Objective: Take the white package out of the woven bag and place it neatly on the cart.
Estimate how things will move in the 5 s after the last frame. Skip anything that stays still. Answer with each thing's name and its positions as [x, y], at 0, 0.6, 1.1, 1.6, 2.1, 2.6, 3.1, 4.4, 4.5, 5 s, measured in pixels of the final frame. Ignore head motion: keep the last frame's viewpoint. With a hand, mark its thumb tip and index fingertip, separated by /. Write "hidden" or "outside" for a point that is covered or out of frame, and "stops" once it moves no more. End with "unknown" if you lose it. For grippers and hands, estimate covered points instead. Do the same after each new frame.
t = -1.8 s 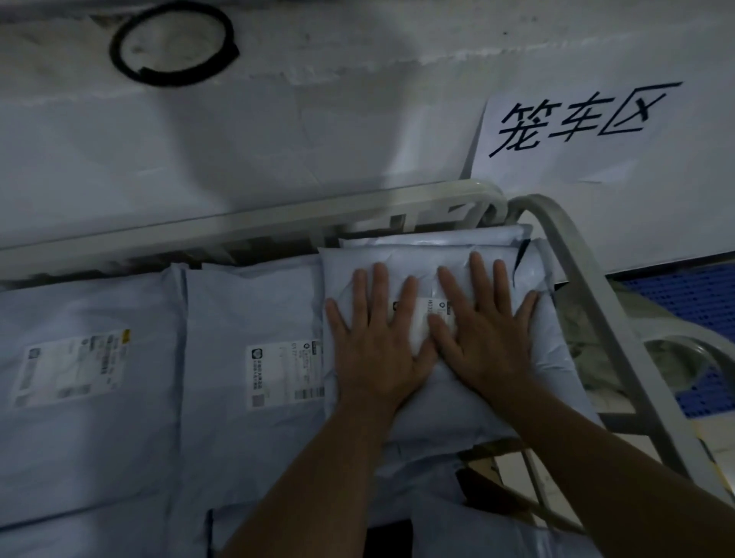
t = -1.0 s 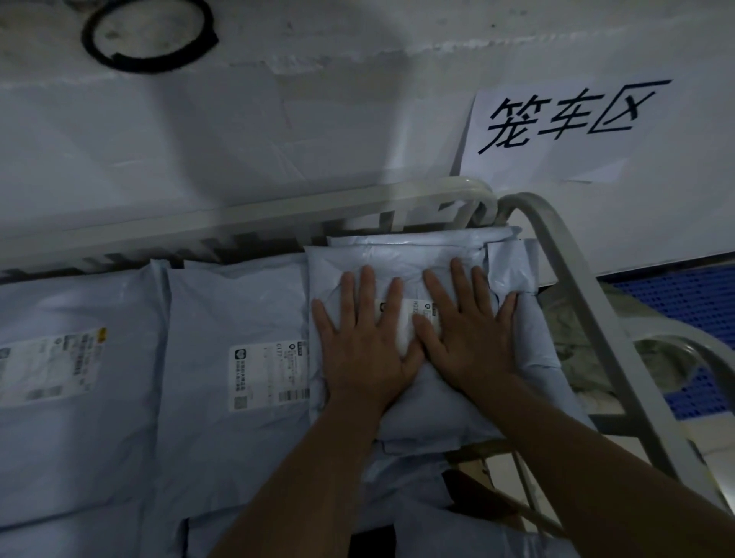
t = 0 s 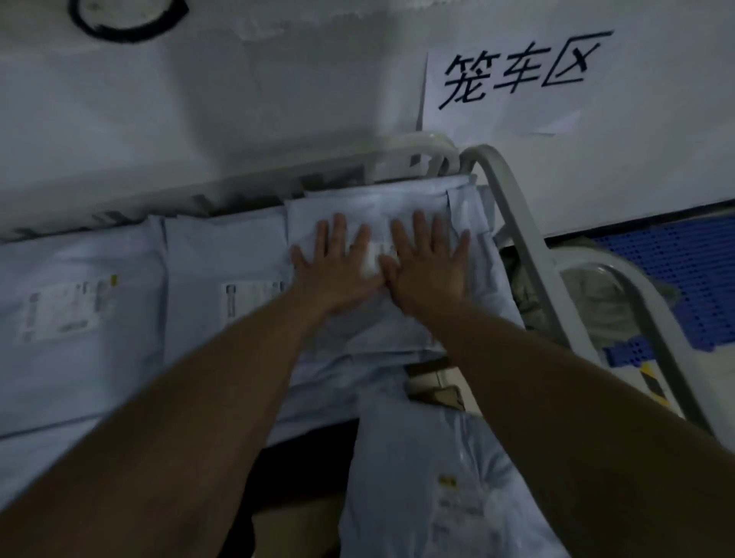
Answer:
white plastic mailer package with shipping label: [442, 495] [442, 495] [442, 495] [431, 494] [404, 459] [387, 446] [372, 482] [67, 479] [81, 475] [110, 429]
left hand: [386, 266]/[361, 226] [284, 471]/[253, 384] outside outside outside outside outside unknown
right hand: [388, 254]/[402, 215] [431, 424]/[414, 351] outside outside outside outside outside outside outside outside/[65, 470]

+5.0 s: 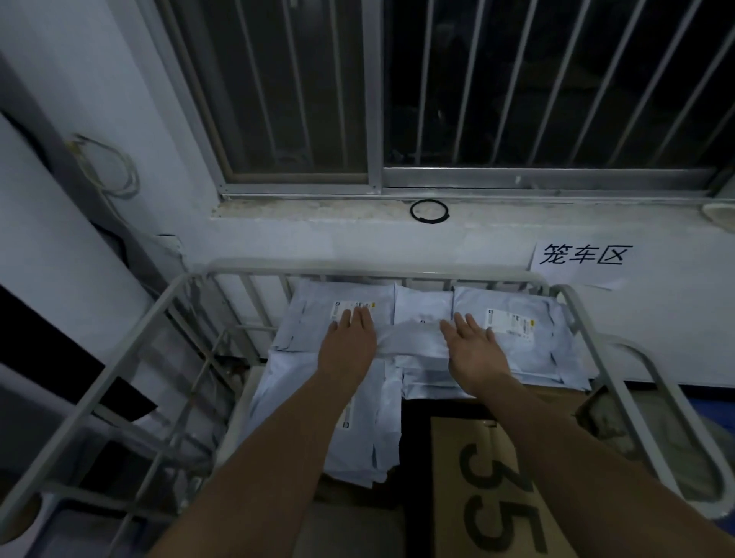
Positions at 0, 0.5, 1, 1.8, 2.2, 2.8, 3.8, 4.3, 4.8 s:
white plastic mailer package with shipping label: [409, 339] [382, 327] [323, 295] [340, 314] [340, 312] [343, 319] stops
left hand: [355, 340]/[357, 301] [338, 315]/[345, 281] [286, 294]/[298, 268] [306, 358]/[308, 328] [331, 320]/[326, 297] [337, 331]/[328, 303] [341, 335]/[331, 309] stops
right hand: [459, 350]/[446, 316] [428, 340]/[422, 312] [372, 312]/[369, 291] [353, 353]/[358, 318] [340, 313]/[353, 292] [341, 319]/[355, 298] [343, 324]/[355, 304] stops

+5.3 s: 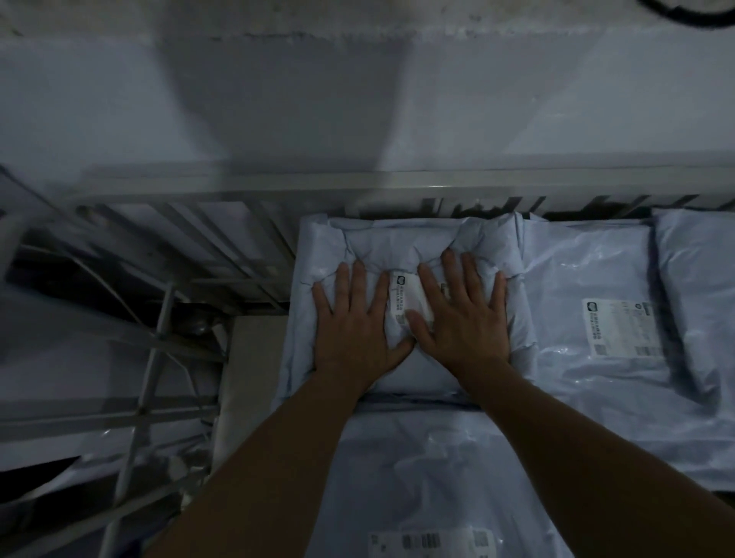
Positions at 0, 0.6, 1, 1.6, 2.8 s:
left hand: [414, 328]/[381, 276] [389, 449]/[362, 388] [384, 445]/[358, 384] [420, 457]/[373, 383] outside
right hand: [412, 312]/[429, 265] [420, 439]/[431, 373] [429, 443]/[436, 387] outside/[485, 483] outside

